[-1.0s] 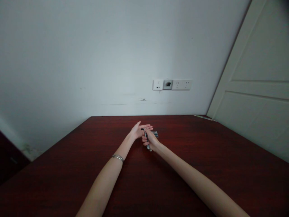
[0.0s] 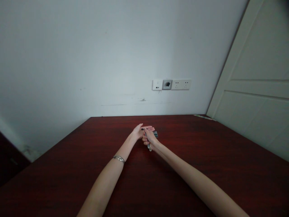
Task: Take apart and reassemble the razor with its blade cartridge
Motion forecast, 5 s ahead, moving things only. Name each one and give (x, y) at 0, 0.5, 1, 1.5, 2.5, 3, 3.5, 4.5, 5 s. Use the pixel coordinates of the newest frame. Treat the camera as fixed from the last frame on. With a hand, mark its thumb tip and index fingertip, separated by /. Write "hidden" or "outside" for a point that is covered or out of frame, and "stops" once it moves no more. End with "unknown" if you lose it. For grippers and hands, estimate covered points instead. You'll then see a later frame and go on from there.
silver and black razor handle: (146, 136) (147, 134) (153, 129) (153, 127) (147, 123) (145, 122) (145, 122) (148, 123) (147, 124)
small dark razor blade cartridge: (143, 129) (141, 128) (139, 134) (143, 137) stops
white toothbrush: (150, 148) (150, 148) (150, 148) (150, 148) (150, 148) (151, 140) (153, 133) (159, 112) (158, 115)
left hand: (144, 124)/(151, 126) (143, 124)/(150, 125) (137, 123)/(142, 126) (139, 123)/(141, 126) (150, 126)/(149, 127) (147, 125)/(146, 127) (148, 126)/(147, 125) (149, 127)/(149, 124) (149, 127)/(148, 127)
right hand: (144, 128)/(144, 133) (145, 126)/(145, 131) (152, 121)/(151, 125) (152, 121)/(150, 121) (151, 125)/(151, 123) (146, 139)/(150, 139) unknown

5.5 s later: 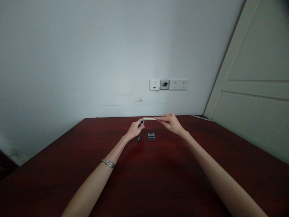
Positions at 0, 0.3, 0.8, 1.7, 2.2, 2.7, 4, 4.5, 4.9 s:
white toothbrush: (152, 119) (150, 120) (152, 120) (154, 119) (152, 119) (149, 120) (158, 117) (155, 119) (155, 120)
left hand: (144, 127)/(144, 126) (144, 127)/(144, 126) (143, 127)/(143, 126) (143, 127)/(143, 127) (144, 127)/(144, 127) (143, 127)/(143, 127) (144, 126)/(142, 123) (149, 132)/(146, 129) (149, 133)/(147, 129)

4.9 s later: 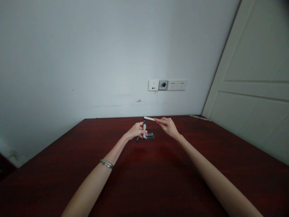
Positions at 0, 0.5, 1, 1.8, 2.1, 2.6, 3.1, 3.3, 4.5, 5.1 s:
silver and black razor handle: (144, 128) (143, 126) (142, 125) (142, 126) (144, 126) (142, 124) stops
white toothbrush: (153, 119) (157, 118) (150, 120) (149, 125) (149, 123) (145, 123) (144, 123) (146, 120) (146, 124) (155, 113)
left hand: (148, 132)/(146, 129) (147, 130)/(144, 127) (146, 130)/(144, 126) (146, 129)/(144, 126) (146, 129)/(145, 125) (146, 128)/(145, 123) (145, 127)/(143, 123) (146, 127)/(144, 123) (145, 126)/(143, 122) (143, 126)/(143, 124)
right hand: (158, 122)/(154, 119) (160, 121)/(156, 118) (154, 125)/(150, 117) (151, 132)/(148, 123) (151, 131)/(148, 123) (149, 129)/(145, 120) (148, 132)/(144, 122) (149, 130)/(145, 120) (150, 132)/(146, 122) (157, 121)/(155, 115)

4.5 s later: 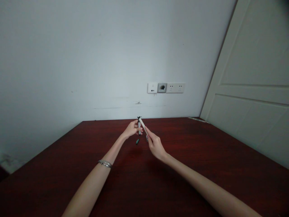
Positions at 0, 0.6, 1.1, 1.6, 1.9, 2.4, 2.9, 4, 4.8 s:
white toothbrush: (144, 127) (154, 116) (152, 124) (154, 125) (155, 126) (155, 127) (152, 128) (151, 126) (149, 121)
left hand: (144, 129)/(142, 125) (142, 129)/(142, 127) (140, 129)/(142, 128) (138, 127)/(141, 128) (136, 127)/(141, 126) (137, 128)/(142, 127) (137, 127)/(142, 126) (136, 126)/(141, 126) (147, 133)/(144, 130)
right hand: (148, 135)/(145, 125) (155, 124)/(154, 118) (154, 125)/(155, 127) unknown

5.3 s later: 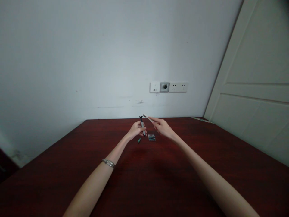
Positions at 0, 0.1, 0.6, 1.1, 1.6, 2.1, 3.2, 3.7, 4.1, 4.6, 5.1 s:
white toothbrush: (150, 121) (150, 121) (152, 120) (150, 121) (150, 123) (151, 122) (153, 123) (150, 127) (150, 123) (150, 126) (147, 121)
right hand: (152, 122)/(148, 118) (152, 122)/(148, 118) (153, 121)/(150, 118) (153, 122)/(148, 118) (152, 124)/(148, 120) (155, 125)/(151, 121) (157, 126)/(152, 123) (155, 128)/(150, 126) (155, 127)/(149, 124) (155, 128)/(150, 125) (149, 124)/(147, 118)

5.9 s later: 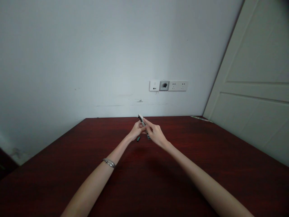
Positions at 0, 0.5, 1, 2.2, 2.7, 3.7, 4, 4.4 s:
white toothbrush: (144, 121) (147, 120) (152, 118) (146, 121) (146, 122) (148, 123) (148, 123) (151, 123)
right hand: (147, 126)/(142, 118) (151, 125)/(146, 118) (154, 122)/(151, 116) (146, 125)/(145, 126) (146, 126)/(145, 128) unknown

